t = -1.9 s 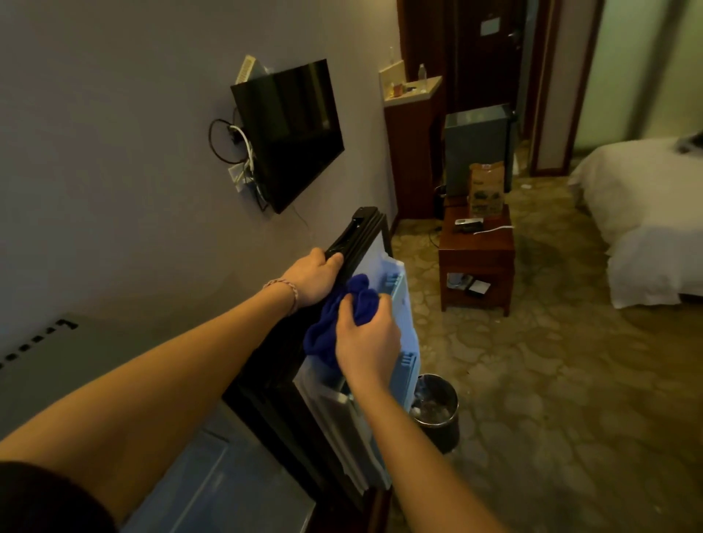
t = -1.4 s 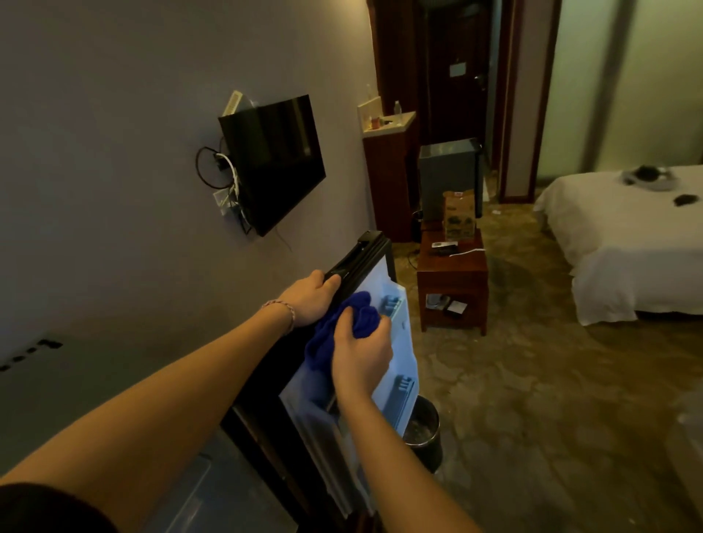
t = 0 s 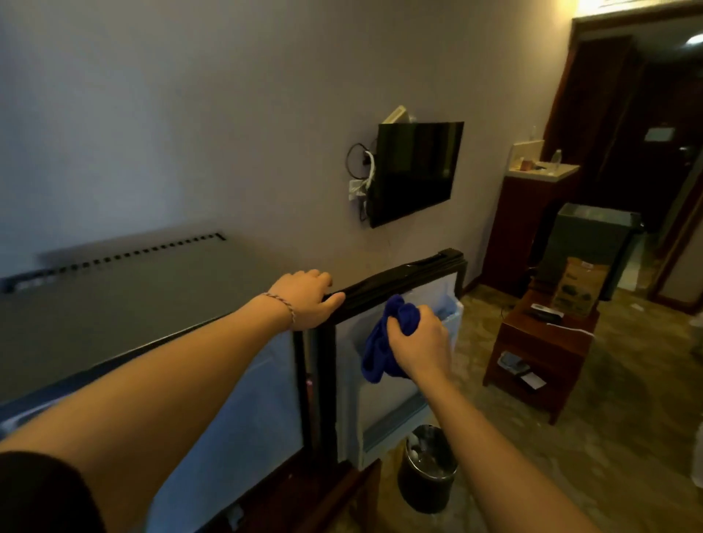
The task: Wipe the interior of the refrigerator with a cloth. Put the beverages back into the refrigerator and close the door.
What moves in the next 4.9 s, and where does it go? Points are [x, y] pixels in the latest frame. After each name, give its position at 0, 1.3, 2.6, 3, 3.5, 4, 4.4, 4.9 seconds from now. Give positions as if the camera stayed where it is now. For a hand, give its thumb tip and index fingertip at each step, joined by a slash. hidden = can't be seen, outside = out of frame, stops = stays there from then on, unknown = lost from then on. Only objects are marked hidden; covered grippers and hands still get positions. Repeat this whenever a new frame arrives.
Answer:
blue cloth: [386, 339] outside outside stops
juice bottle with yellow cap: hidden outside outside outside outside outside outside [167, 493]
clear water bottle with white cap: hidden outside outside outside outside [212, 509] [207, 470] [220, 445]
left hand: [343, 295]/[328, 290] outside outside outside outside [119, 530]/outside [156, 472]/[130, 476] [166, 438]/[149, 448]
right hand: [390, 317]/[404, 323] outside outside outside outside [189, 485]/[203, 473] [192, 441]/[198, 432] [203, 423]/[210, 418]

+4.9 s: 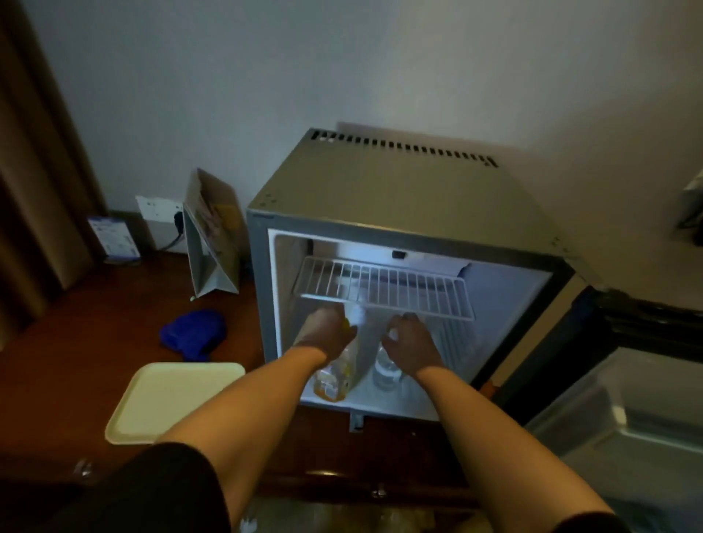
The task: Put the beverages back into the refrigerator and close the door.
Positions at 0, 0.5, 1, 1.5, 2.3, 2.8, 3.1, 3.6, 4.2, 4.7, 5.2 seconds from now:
juice bottle with yellow cap: [335, 367] [351, 354] [357, 348] [365, 348] [365, 348] [365, 348] [365, 348] [365, 348] [365, 348] hidden hidden
clear water bottle with white cap: [388, 365] [391, 357] [395, 352] [403, 346] [403, 346] [403, 346] [403, 346] [403, 346] [403, 346] hidden hidden
mini fridge door: [626, 423] [626, 423] [626, 423] [626, 423] [626, 423] [628, 436] [624, 429] [637, 494] outside [407, 489] [385, 383]
left hand: [355, 326]/[340, 323] [364, 313]/[352, 320] [369, 329]/[344, 311] [402, 360]/[368, 329] outside/[670, 367] outside outside outside/[702, 420] outside outside [294, 300]/[256, 268]
right hand: [385, 336]/[391, 336] [389, 327]/[393, 333] [389, 336]/[401, 323] [419, 377]/[437, 343] outside outside outside outside outside outside/[383, 531] [387, 325]/[387, 272]

